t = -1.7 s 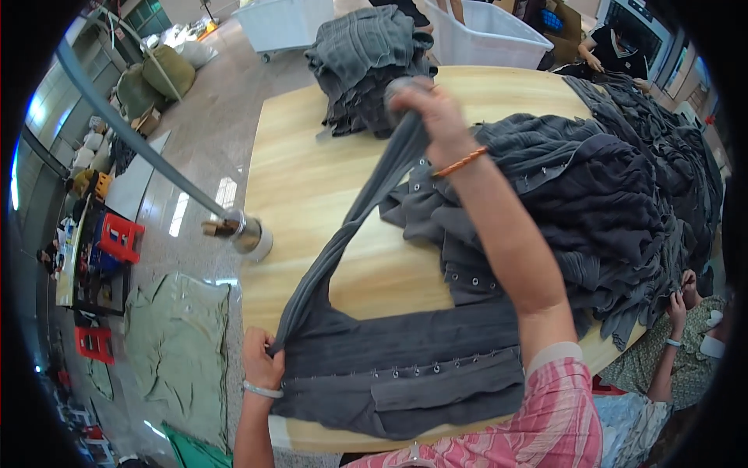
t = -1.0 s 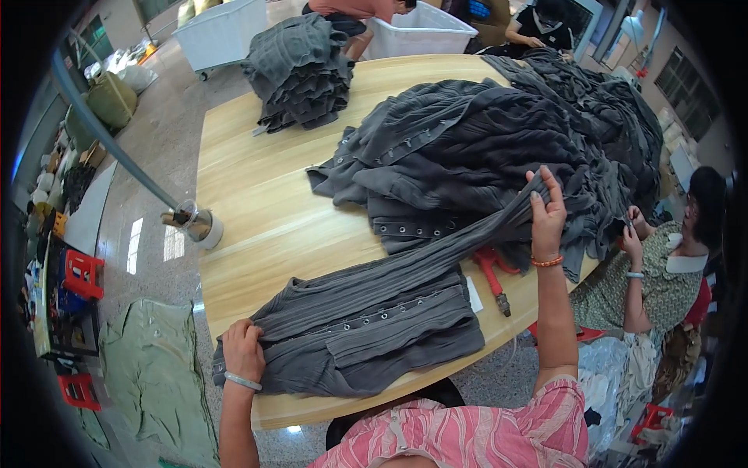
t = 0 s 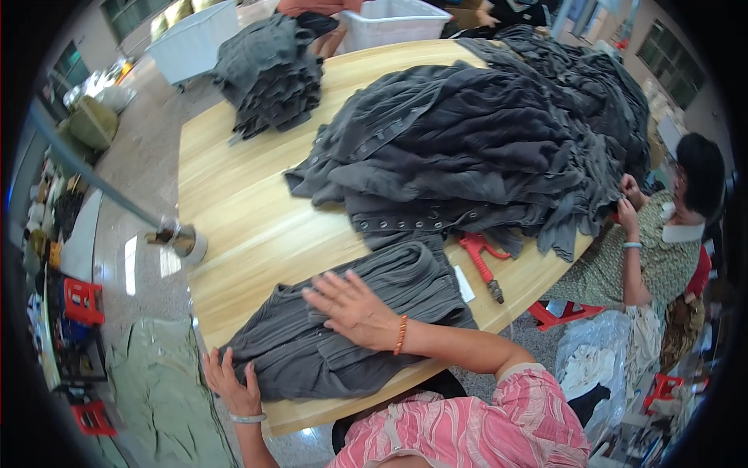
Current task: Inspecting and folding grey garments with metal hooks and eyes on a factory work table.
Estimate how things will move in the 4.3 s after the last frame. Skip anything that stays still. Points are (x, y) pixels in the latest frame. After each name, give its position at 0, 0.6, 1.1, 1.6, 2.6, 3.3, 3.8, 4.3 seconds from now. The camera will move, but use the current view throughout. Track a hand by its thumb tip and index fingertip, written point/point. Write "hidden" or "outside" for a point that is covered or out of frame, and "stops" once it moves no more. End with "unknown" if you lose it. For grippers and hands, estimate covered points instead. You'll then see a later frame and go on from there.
grey ribbed hook-and-eye top: (341, 337) (280, 363) (342, 334) (385, 412) (398, 326) (408, 333) (395, 317) (326, 319)
left hand: (246, 368)/(226, 352) (236, 376)/(216, 373) (222, 375)/(218, 375) (308, 344)/(282, 312) (374, 353)/(360, 320) (391, 344)/(368, 309) (390, 337)/(368, 301) (276, 331)/(274, 298)
right hand: (333, 319)/(309, 291) (327, 343)/(307, 312) (246, 399)/(207, 367) (340, 295)/(344, 255) (417, 303)/(418, 292) (320, 295)/(319, 286) (476, 204)/(469, 209) (511, 239)/(507, 236)

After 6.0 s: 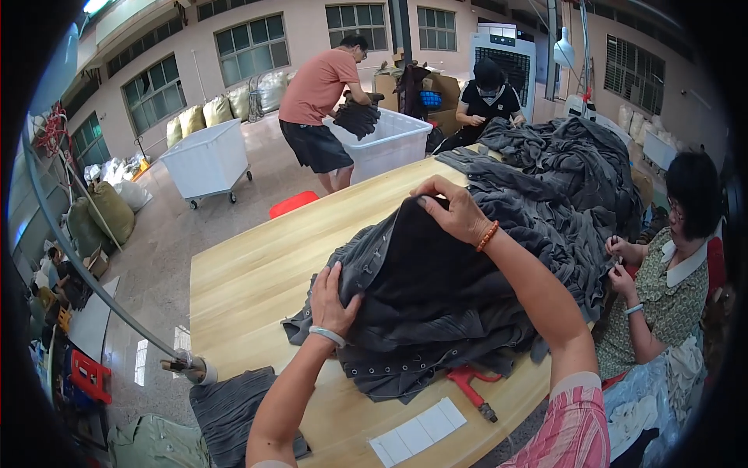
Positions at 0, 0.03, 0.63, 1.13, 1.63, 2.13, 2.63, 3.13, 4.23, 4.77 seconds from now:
grey ribbed hook-and-eye top: (421, 263) (423, 258) (416, 241) (429, 282) (456, 257) (319, 448) outside outside (318, 423) (332, 434)
left hand: (359, 296)/(337, 264) (356, 292)/(337, 262) (299, 209)/(305, 205) (361, 322)/(364, 304) (351, 264)/(357, 231) (214, 460)/(200, 433) outside outside outside outside
right hand: (422, 203)/(422, 197) (423, 195)/(423, 190) (499, 187)/(488, 177) (494, 306)/(496, 284) (542, 242)/(545, 220) (396, 415)/(385, 397) (415, 449)/(419, 442) (398, 409)/(381, 400) (422, 444)/(427, 426) (465, 438)/(454, 437)

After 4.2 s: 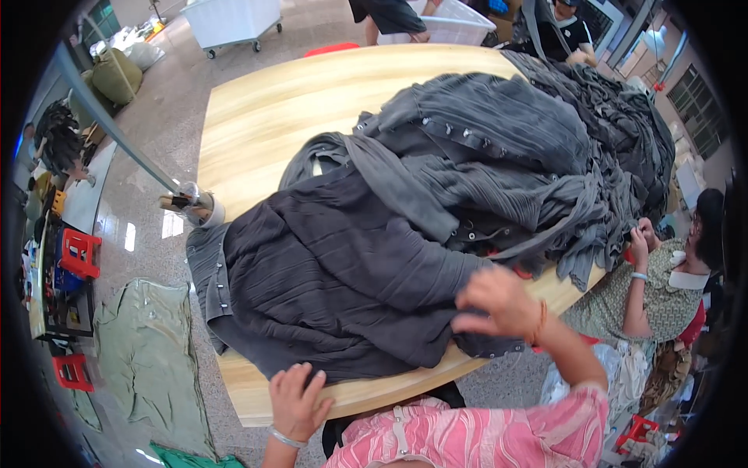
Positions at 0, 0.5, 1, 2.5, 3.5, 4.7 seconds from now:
grey ribbed hook-and-eye top: (345, 281) (361, 297) (341, 275) (350, 273) (361, 302) (345, 283)
left hand: (330, 401)/(321, 376) (244, 378)/(256, 375) (290, 373)/(284, 351) (374, 404)/(369, 385) (305, 386)/(302, 372) (244, 291)/(221, 272)
right hand: (458, 326)/(469, 306) (509, 329)/(496, 325) (473, 300)/(474, 286) (462, 254)/(470, 241) (498, 283)/(501, 272) (420, 224)/(424, 212)

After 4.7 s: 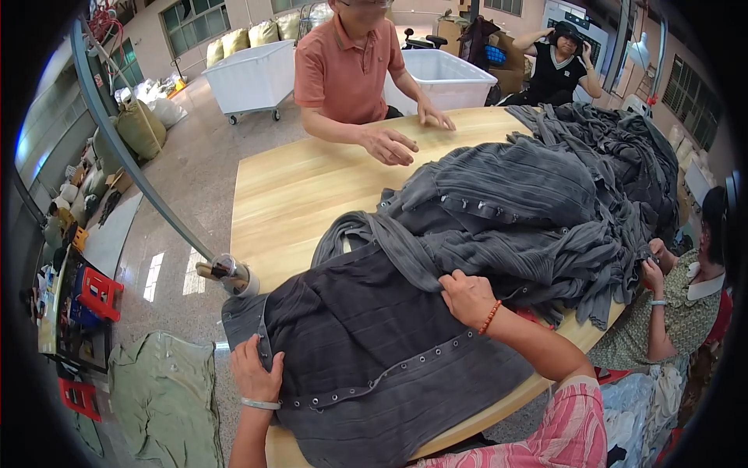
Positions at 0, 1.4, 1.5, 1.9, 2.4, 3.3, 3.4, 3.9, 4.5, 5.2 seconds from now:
grey ribbed hook-and-eye top: (374, 351) (390, 370) (386, 368) (384, 367) (391, 366) (392, 360) (391, 359) (425, 345) (389, 366) (363, 382)
left hand: (278, 358)/(256, 340) (260, 394)/(265, 385) (267, 397)/(270, 390) (293, 360)/(300, 352) (348, 295)/(349, 291) (332, 291)/(337, 278) (334, 296)/(340, 283) (339, 293)/(342, 272) outside/(371, 431) (283, 425)/(257, 409)
right hand: (442, 294)/(445, 283) (510, 306)/(508, 303) (507, 327)/(506, 326) (461, 300)/(454, 292) (471, 300)/(475, 295) (475, 303)/(478, 285) (473, 308)/(476, 297) (490, 270)/(488, 257) (477, 383)/(477, 354) (443, 371)/(434, 358)

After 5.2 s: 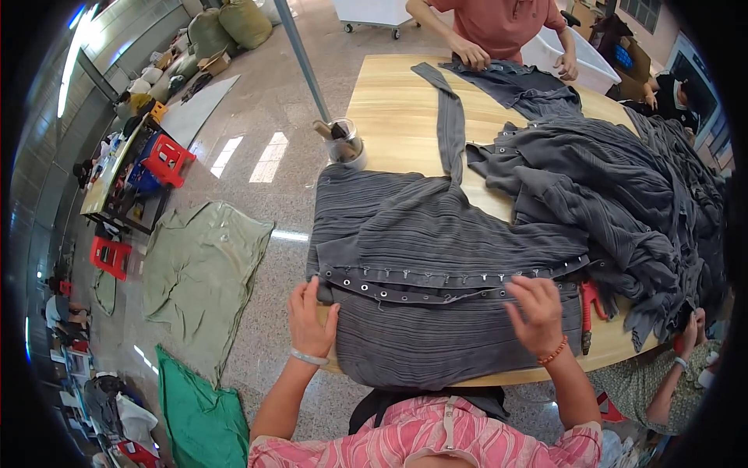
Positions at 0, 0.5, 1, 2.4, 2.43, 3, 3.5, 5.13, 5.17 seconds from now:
grey ribbed hook-and-eye top: (438, 287) (428, 283) (452, 282) (436, 284) stops
left hand: (336, 306)/(319, 280) (333, 289)/(337, 273) (319, 278)/(320, 278) (327, 281)/(328, 277) (329, 281)/(328, 276) (335, 272)/(335, 273) (330, 277)/(333, 279) (339, 269)/(340, 267) (337, 270)/(337, 267)
right hand: (513, 306)/(514, 287) (491, 286)/(492, 282) (487, 297)/(489, 285) (345, 305)/(347, 298) (345, 307)/(346, 300) (344, 299)/(346, 293) (341, 277)/(347, 280) (363, 293)/(367, 288) (365, 293)/(369, 288)

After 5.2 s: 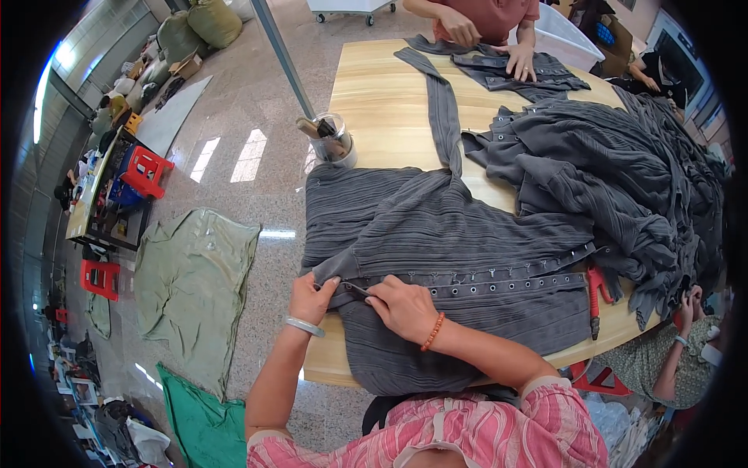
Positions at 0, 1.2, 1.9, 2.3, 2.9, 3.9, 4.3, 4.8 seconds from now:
grey ribbed hook-and-eye top: (446, 283) (451, 278) (454, 280) (454, 278) (456, 276) (456, 271) (453, 272) (478, 258)
left hand: (336, 278)/(335, 274) (366, 278)/(367, 276) (388, 280)/(390, 277) (385, 280)/(385, 280) (400, 279)/(403, 273) (402, 281)/(401, 277) (396, 279)/(395, 275) (408, 271)/(408, 266)
right hand: (369, 300)/(372, 294) (376, 282)/(383, 279) (399, 290)/(404, 288) (399, 287)/(406, 284) (417, 288)/(421, 283) (412, 285)/(418, 281) (424, 292)/(429, 287) (417, 284)/(421, 281)

